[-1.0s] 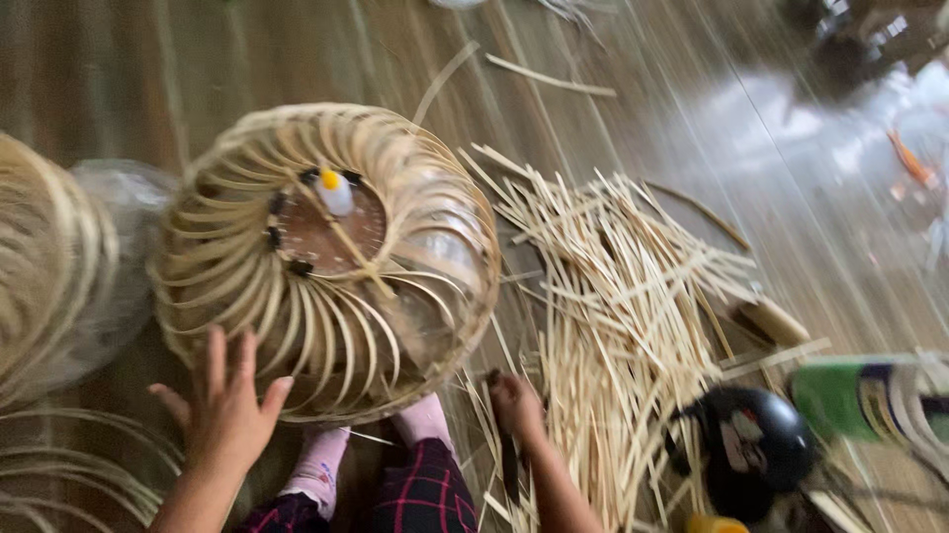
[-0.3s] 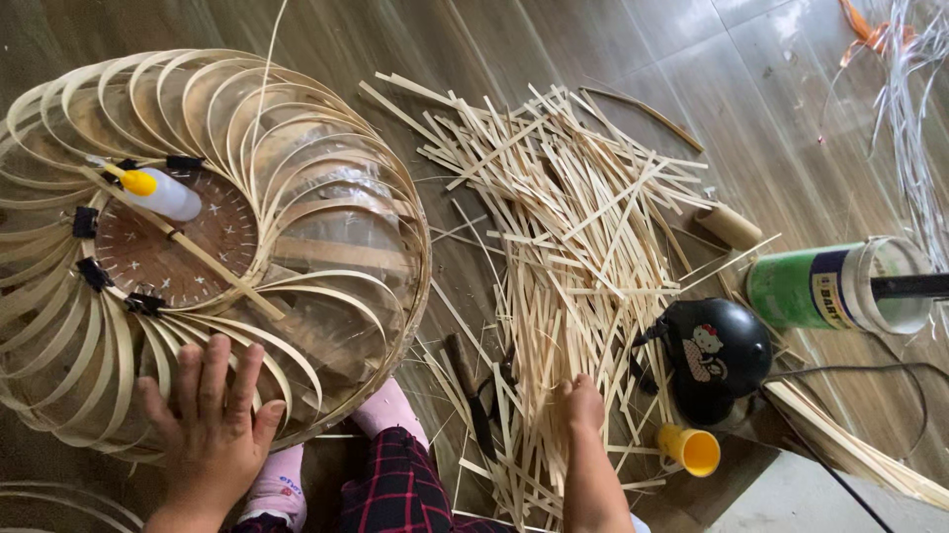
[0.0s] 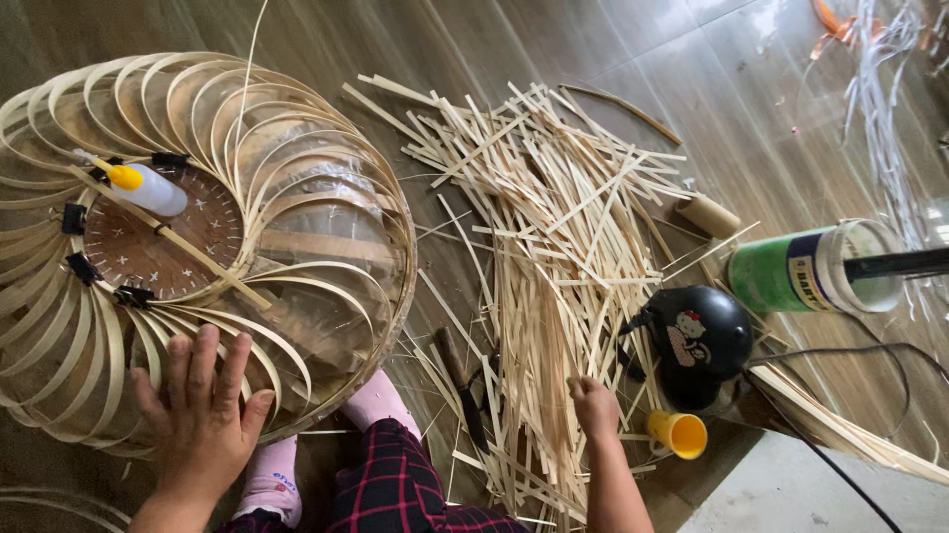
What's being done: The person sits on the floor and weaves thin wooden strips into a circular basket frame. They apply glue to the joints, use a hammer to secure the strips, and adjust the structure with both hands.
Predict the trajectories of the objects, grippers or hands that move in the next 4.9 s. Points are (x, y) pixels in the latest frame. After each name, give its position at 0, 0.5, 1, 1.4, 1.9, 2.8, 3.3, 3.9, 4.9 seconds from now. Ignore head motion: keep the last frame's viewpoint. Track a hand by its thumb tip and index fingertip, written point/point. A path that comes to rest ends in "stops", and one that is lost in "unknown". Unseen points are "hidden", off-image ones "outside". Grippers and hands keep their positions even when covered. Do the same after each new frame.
thin flat bamboo strip: (581, 378) (599, 408) (644, 388) (560, 348) (488, 348) (384, 389) (327, 327) (327, 324) (298, 291)
left hand: (274, 398)/(241, 342) (271, 412)/(235, 356) (346, 528)/(334, 440) (346, 474)/(329, 393) (325, 407)/(341, 386) (354, 403)/(361, 372) (268, 370)/(225, 327) (266, 361)/(225, 324) (259, 357)/(215, 314)
right hand: (568, 383)/(571, 391) (595, 416)/(588, 414) (652, 395)/(645, 385) (569, 374)/(555, 372) (527, 391)/(525, 369) (408, 396)/(401, 387) (368, 315)/(346, 303) (323, 304)/(309, 291) (354, 283)/(346, 274)

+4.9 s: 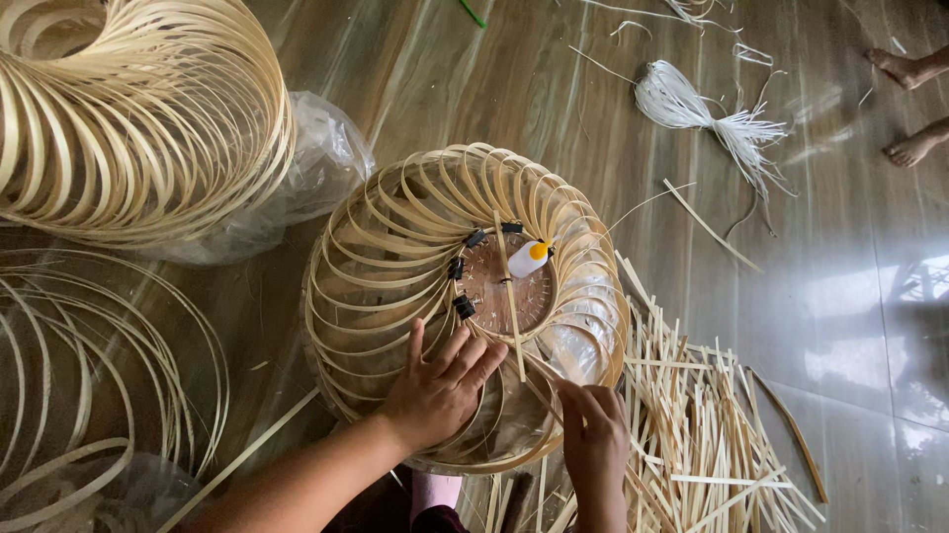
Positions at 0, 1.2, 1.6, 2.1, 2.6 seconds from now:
small white glue bottle with yellow cap: (528, 258) (528, 258) (528, 258) (569, 351) (543, 378)
thin flat bamboo strip: (540, 370) (525, 357) (527, 363) (531, 371) (526, 374)
right hand: (567, 396)/(564, 384) (536, 368)/(532, 364) (547, 312)/(567, 295) (560, 353)/(584, 337) (536, 384)/(562, 367)

